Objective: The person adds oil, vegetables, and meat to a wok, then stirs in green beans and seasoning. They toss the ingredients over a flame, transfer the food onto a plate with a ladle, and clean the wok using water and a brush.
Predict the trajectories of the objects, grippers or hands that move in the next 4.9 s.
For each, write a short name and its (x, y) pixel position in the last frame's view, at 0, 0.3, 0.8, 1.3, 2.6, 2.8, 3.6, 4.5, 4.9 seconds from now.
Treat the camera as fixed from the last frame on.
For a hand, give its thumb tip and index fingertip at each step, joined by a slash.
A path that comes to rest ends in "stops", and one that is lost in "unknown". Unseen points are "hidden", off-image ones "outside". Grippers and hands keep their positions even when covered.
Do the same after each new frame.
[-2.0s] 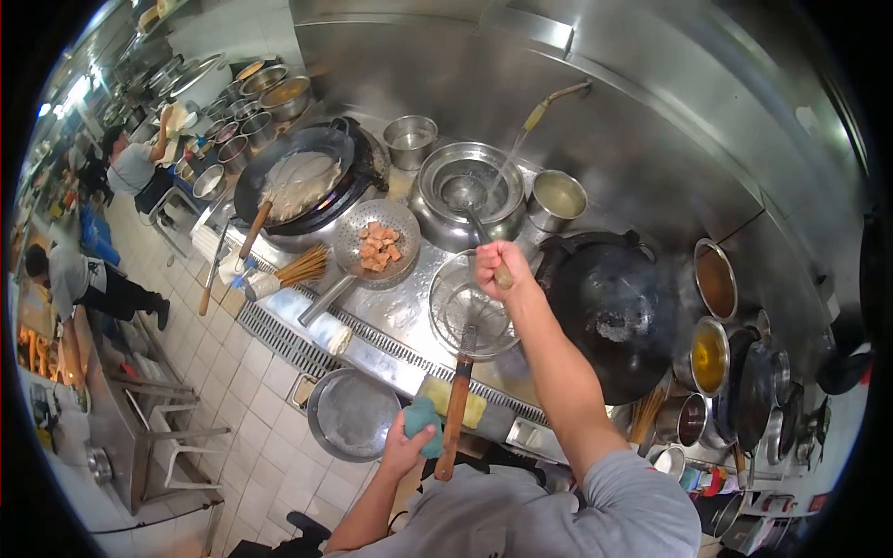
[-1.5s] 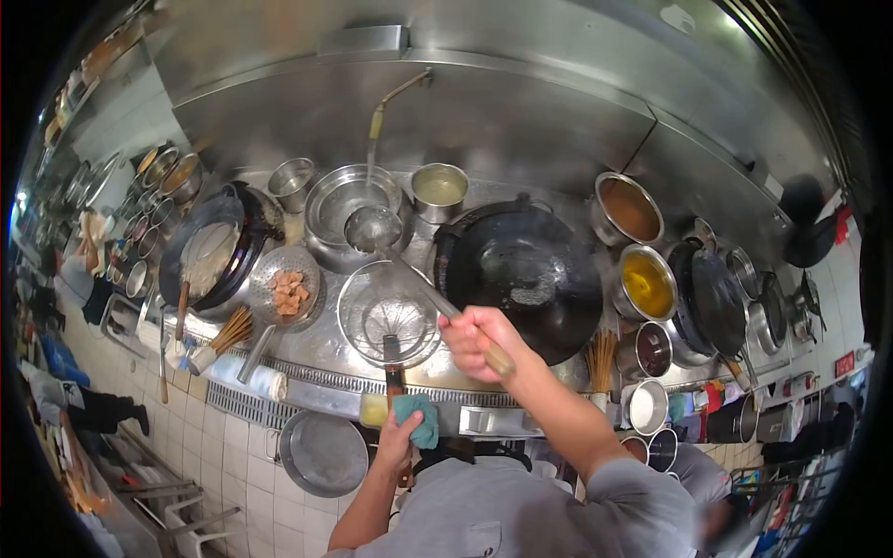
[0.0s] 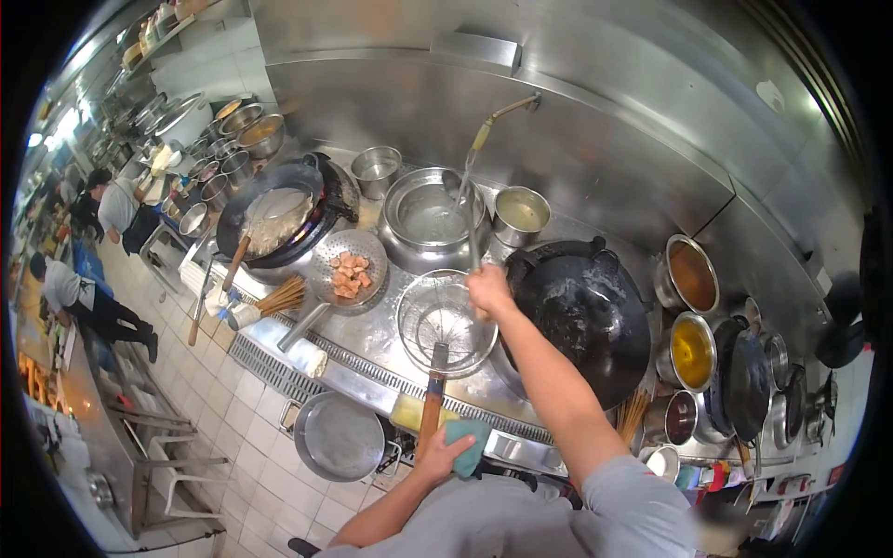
long steel ladle: (472, 234) (435, 241) (527, 212) (612, 298) (597, 386) (529, 363) (459, 366) stops
teal cloth: (466, 445) (430, 446) (454, 437) (462, 438) (491, 453) (493, 441) (533, 422) (543, 408) (542, 408)
bamboo wok brush: (629, 420) (629, 420) (629, 420) (629, 420) (629, 420) (629, 420) (629, 420) (621, 357) (566, 355)
left hand: (472, 439)/(469, 427) (433, 440)/(439, 430) (456, 431)/(463, 425) (465, 430)/(473, 424) (493, 444)/(496, 435) (486, 434)/(488, 412) (523, 402)/(538, 416) (551, 403)/(549, 402) (549, 406)/(545, 401)
right hand: (471, 278)/(472, 282) (428, 251)/(436, 256) (533, 222)/(524, 224) (620, 334)/(618, 334) (594, 486)/(603, 463) (545, 473)/(550, 451) (600, 457)/(606, 452) (631, 378)/(637, 369) (578, 390)/(586, 370)

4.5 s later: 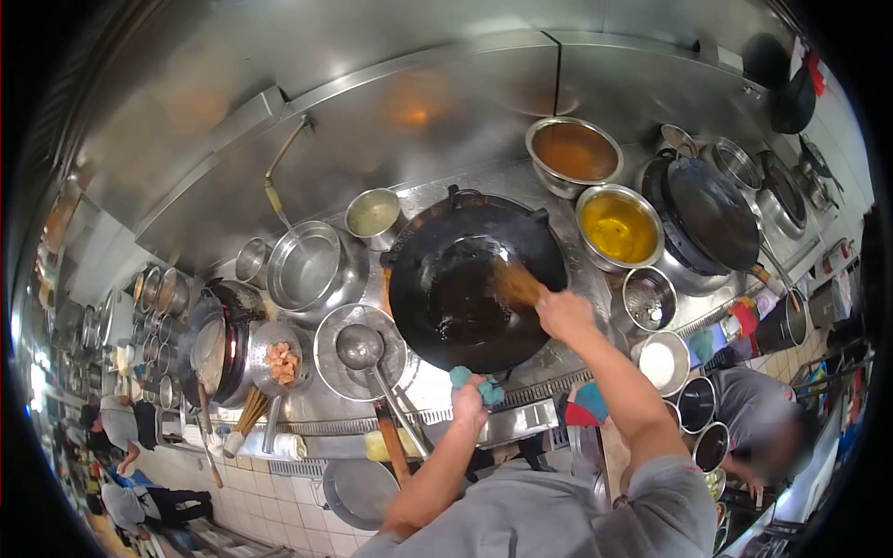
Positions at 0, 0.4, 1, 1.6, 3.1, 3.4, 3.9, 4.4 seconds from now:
teal cloth: (476, 384) (476, 384) (476, 385) (472, 386) (442, 395) (452, 402) (453, 400) (476, 398)
large black wok: (474, 286) (477, 289) (477, 289) (478, 289) (482, 278) (498, 279) (486, 285) (464, 298)
bamboo wok brush: (526, 289) (460, 325) (488, 325) (487, 342) (517, 364) (519, 364) (520, 360) (577, 102)
left hand: (480, 376)/(480, 375) (482, 379)/(476, 375) (481, 378)/(476, 375) (477, 378)/(470, 374) (459, 399)/(433, 383) (467, 407)/(440, 387) (465, 402)/(440, 390) (485, 389)/(471, 388)
right hand: (542, 306)/(547, 291) (489, 353)/(488, 328) (516, 353)/(516, 327) (508, 371)/(508, 344) (541, 403)/(539, 380) (548, 399)/(543, 378) (550, 394)/(548, 371) (618, 181)/(620, 132)

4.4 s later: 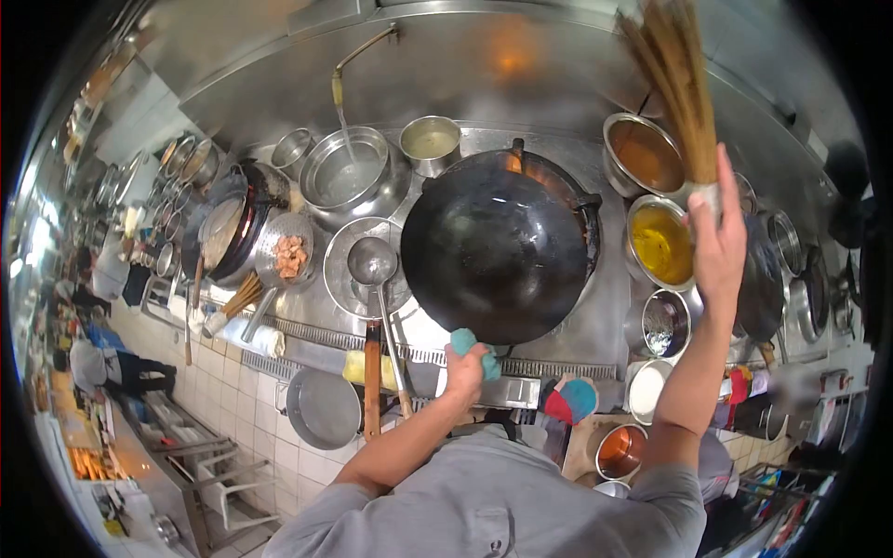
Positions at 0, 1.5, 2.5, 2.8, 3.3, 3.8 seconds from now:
teal cloth: (473, 352) (483, 340) stops
bamboo wok brush: (684, 105) (571, 177) (532, 255) (558, 197) (604, 176) (598, 241)
right hand: (699, 193)/(715, 150) (565, 215)/(587, 198) (554, 277)/(560, 259) (555, 228)/(575, 213) (594, 220)/(616, 201) (610, 271)/(619, 251)

